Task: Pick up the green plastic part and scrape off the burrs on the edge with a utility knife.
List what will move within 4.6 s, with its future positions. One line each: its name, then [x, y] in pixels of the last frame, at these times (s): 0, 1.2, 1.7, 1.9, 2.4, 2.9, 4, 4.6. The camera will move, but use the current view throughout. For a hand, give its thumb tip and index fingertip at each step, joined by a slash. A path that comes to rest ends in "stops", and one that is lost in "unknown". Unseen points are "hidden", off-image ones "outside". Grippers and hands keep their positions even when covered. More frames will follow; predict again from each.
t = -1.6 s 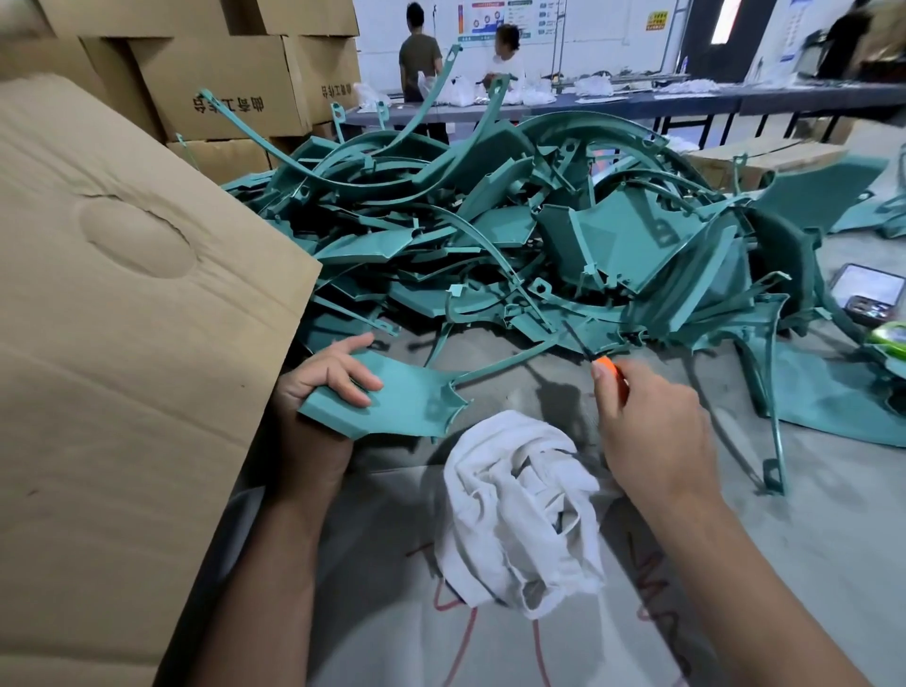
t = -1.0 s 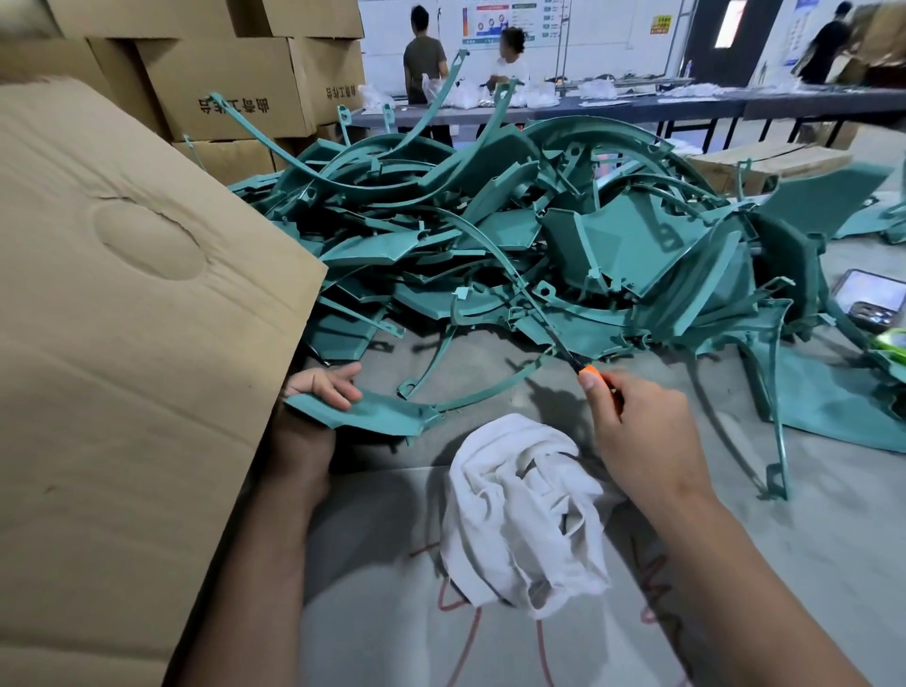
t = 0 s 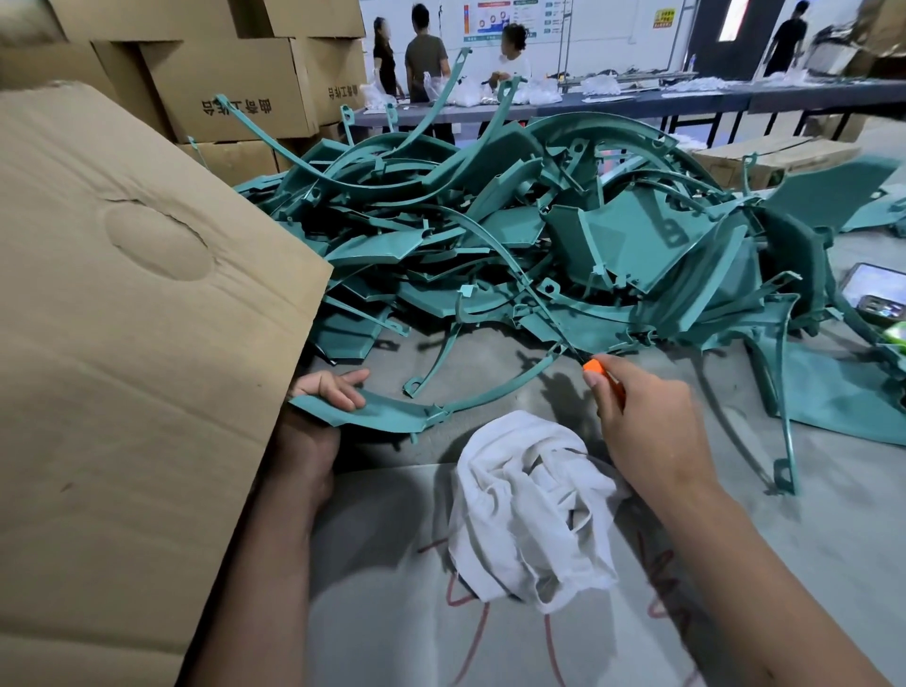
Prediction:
green plastic part with long curved arm: [385, 414] [405, 403] [400, 399] [394, 393] [399, 396] [404, 392] [485, 372] [502, 377]
orange and black utility knife: [602, 375] [521, 420] [530, 410] [513, 415] [509, 417] [532, 394] [540, 389] [588, 373]
left hand: [334, 402]/[347, 412] [383, 372]/[385, 375] [373, 369]/[378, 387] [360, 365]/[360, 376] [355, 381]/[370, 394] [358, 384]/[367, 377] [492, 400]/[486, 395] [479, 394]/[460, 402]
right hand: [594, 364]/[593, 357] [525, 401]/[513, 422] [535, 389]/[513, 409] [513, 396]/[500, 419] [513, 396]/[509, 425] [539, 381]/[530, 401] [528, 389]/[542, 406] [576, 369]/[586, 385]

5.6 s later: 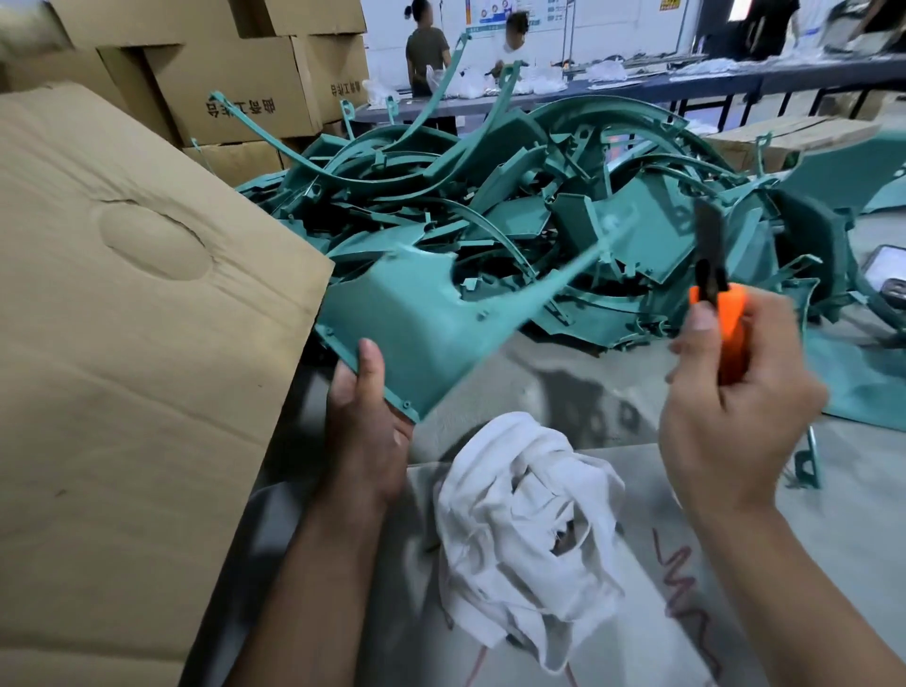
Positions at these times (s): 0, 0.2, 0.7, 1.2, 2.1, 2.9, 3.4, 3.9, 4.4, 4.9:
green plastic part with long curved arm: [413, 326] [386, 329] [438, 465] [433, 484] [443, 480] [447, 460] [543, 339] [476, 309] [419, 299] [456, 306]
orange and black utility knife: [723, 319] [807, 305] [563, 402] [568, 409] [561, 393] [596, 388] [645, 407] [577, 396] [539, 406] [553, 399]
left hand: [365, 340]/[381, 323] [367, 355]/[398, 362] [453, 399]/[477, 409] [453, 415]/[454, 425] [465, 401]/[463, 420] [460, 395]/[466, 407] [443, 380]/[475, 381] [482, 365]/[483, 360] [412, 340]/[413, 331] [433, 352]/[447, 341]
right hand: [716, 301]/[702, 315] [813, 292]/[782, 313] [544, 395]/[564, 436] [544, 404]/[569, 444] [545, 384]/[566, 428] [588, 339]/[568, 385] [602, 370]/[601, 362] [518, 397]/[539, 392] [521, 405]/[536, 427] [539, 398]/[545, 417]

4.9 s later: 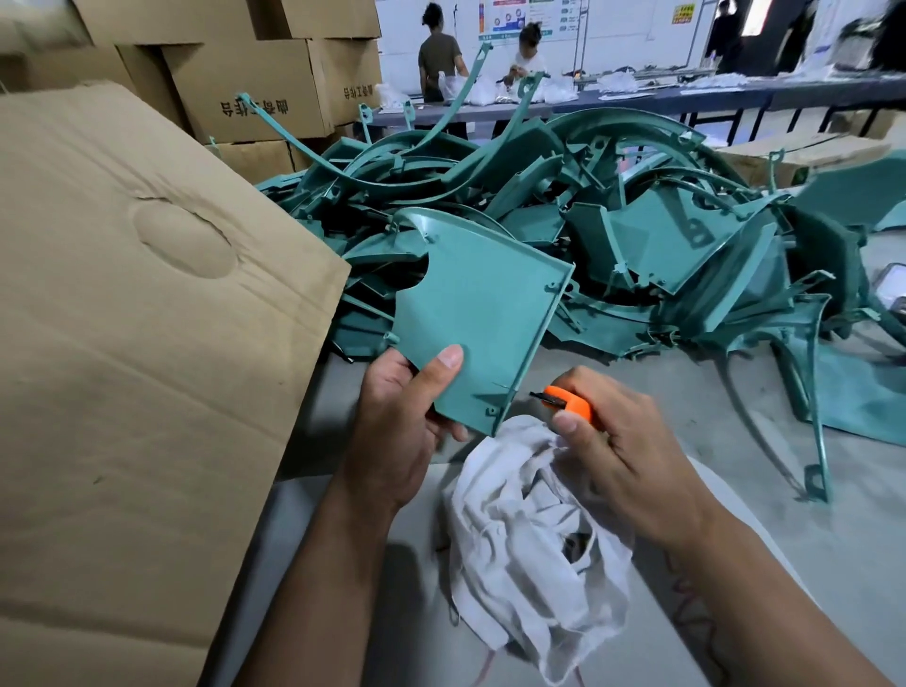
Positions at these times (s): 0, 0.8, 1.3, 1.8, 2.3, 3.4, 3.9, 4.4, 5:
green plastic part with long curved arm: [474, 309] [460, 311] [489, 312] [484, 304] [472, 302] [486, 315] [449, 295] [457, 300] [478, 316]
orange and black utility knife: [569, 404] [553, 419] [644, 366] [561, 423] [592, 387] [620, 374] [605, 386] [571, 413] [631, 373]
left hand: [451, 354]/[464, 343] [441, 350]/[448, 333] [466, 355]/[474, 340] [463, 342]/[477, 332] [453, 343]/[461, 332] [475, 348]/[480, 345] [445, 344]/[445, 344] [453, 342]/[461, 342] [469, 358]/[466, 367]
right hand: [556, 402]/[559, 421] [531, 413]/[552, 437] [634, 354]/[645, 406] [559, 407]/[566, 447] [581, 374]/[598, 410] [618, 362]/[619, 406] [589, 371]/[605, 417] [556, 403]/[583, 440] [617, 356]/[642, 409]

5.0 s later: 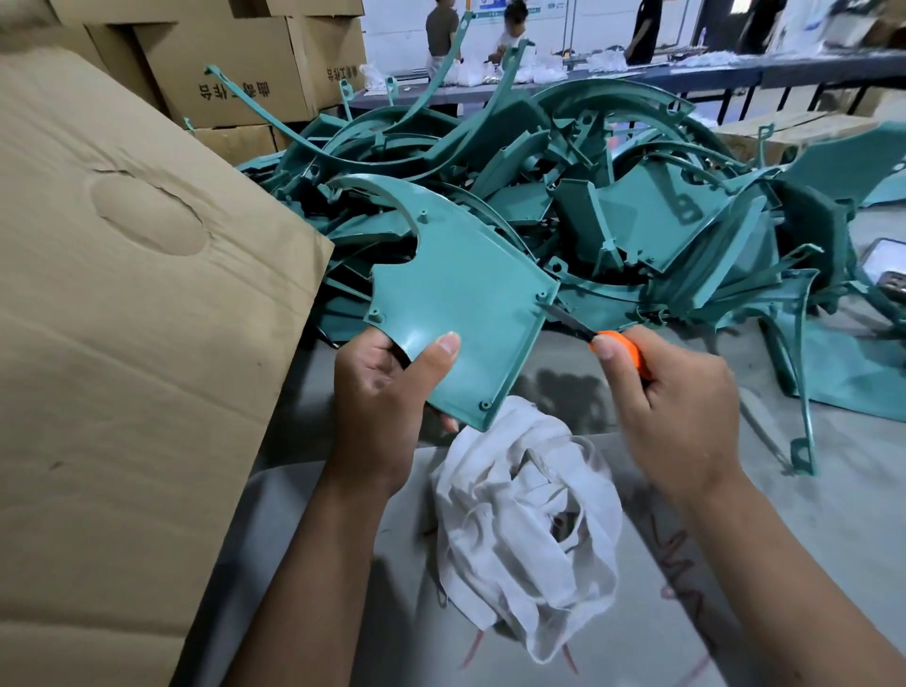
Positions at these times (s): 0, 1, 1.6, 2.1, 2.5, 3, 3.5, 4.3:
green plastic part with long curved arm: [462, 295] [477, 393] [467, 418] [463, 411] [446, 387] [414, 349] [394, 327] [447, 291]
orange and black utility knife: [619, 350] [645, 311] [668, 327] [627, 335] [577, 355] [544, 372] [633, 375] [725, 412]
white cloth: [527, 524] [527, 524] [527, 524] [527, 524] [527, 524] [527, 524] [527, 524] [566, 387]
left hand: [453, 338]/[450, 347] [449, 363]/[450, 347] [439, 359]/[422, 368] [436, 359]/[426, 363] [417, 336]/[420, 359] [375, 310]/[393, 335] [355, 317]/[377, 304] [442, 343]/[415, 301]
right hand: [604, 333]/[629, 387] [644, 315]/[624, 337] [659, 326]/[656, 317] [611, 341]/[607, 325] [566, 365]/[552, 333] [548, 377]/[528, 356] [612, 379]/[593, 333] [581, 397]/[579, 363]

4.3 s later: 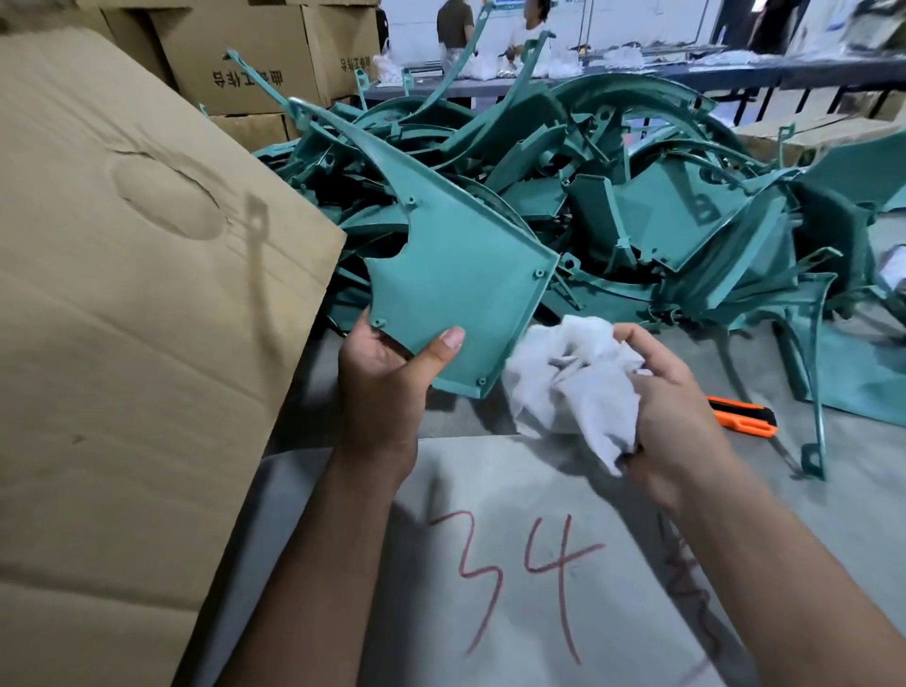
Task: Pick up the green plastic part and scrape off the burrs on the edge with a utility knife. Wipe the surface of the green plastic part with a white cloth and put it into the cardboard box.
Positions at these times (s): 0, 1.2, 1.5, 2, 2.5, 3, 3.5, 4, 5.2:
green plastic part with long curved arm: [460, 283] [532, 328] [500, 338] [506, 334] [530, 297] [541, 327] [508, 279] [527, 340] [470, 314]
white cloth: [578, 382] [619, 365] [616, 349] [598, 361] [622, 350] [693, 331] [574, 366] [680, 339] [605, 369]
left hand: [453, 334]/[428, 292] [529, 393]/[518, 351] [493, 395]/[485, 348] [476, 361]/[471, 338] [529, 350]/[521, 309] [524, 369]/[522, 335] [509, 338]/[502, 309] [511, 377]/[519, 346] [451, 316]/[441, 296]
right hand: [591, 393]/[591, 359] [597, 337]/[593, 374] [633, 351]/[646, 389] [560, 365]/[573, 388] [592, 332]/[602, 391] [672, 298]/[648, 336] [553, 353]/[570, 409] [664, 310]/[645, 318] [570, 346]/[555, 334]

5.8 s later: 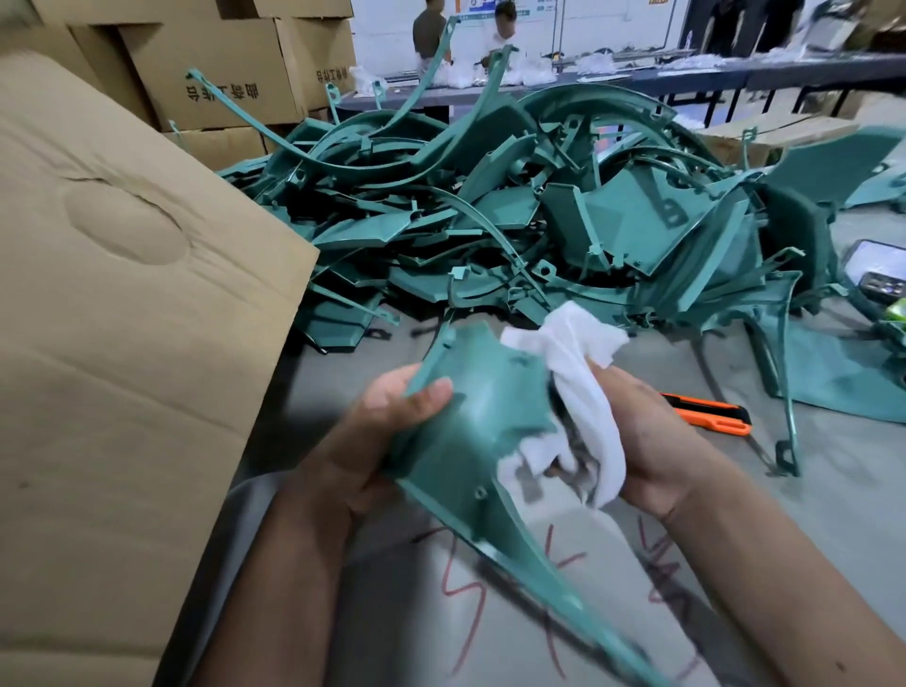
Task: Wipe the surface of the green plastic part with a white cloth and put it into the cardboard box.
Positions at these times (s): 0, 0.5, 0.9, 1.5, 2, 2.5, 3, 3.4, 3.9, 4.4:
green plastic part with long curved arm: [470, 422] [467, 408] [449, 376] [459, 404] [427, 398] [434, 400] [440, 403] [388, 396] [472, 426] [519, 307]
white cloth: [573, 382] [563, 376] [551, 358] [524, 460] [485, 428] [486, 496] [529, 545] [594, 596] [546, 426] [595, 372]
left hand: [454, 392]/[479, 384] [457, 367]/[462, 375] [429, 349]/[455, 361] [409, 347]/[428, 378] [396, 359]/[420, 367] [391, 352]/[415, 374] [400, 351]/[423, 374] [359, 352]/[381, 359] [430, 376]/[432, 406] [475, 337]/[511, 369]
right hand: [526, 353]/[513, 384] [532, 364]/[512, 348] [544, 344]/[514, 337] [475, 447]/[451, 428] [465, 453]/[457, 435] [463, 447]/[437, 464] [447, 492]/[456, 520] [520, 554]/[540, 578] [527, 361]/[493, 404] [595, 327]/[586, 345]

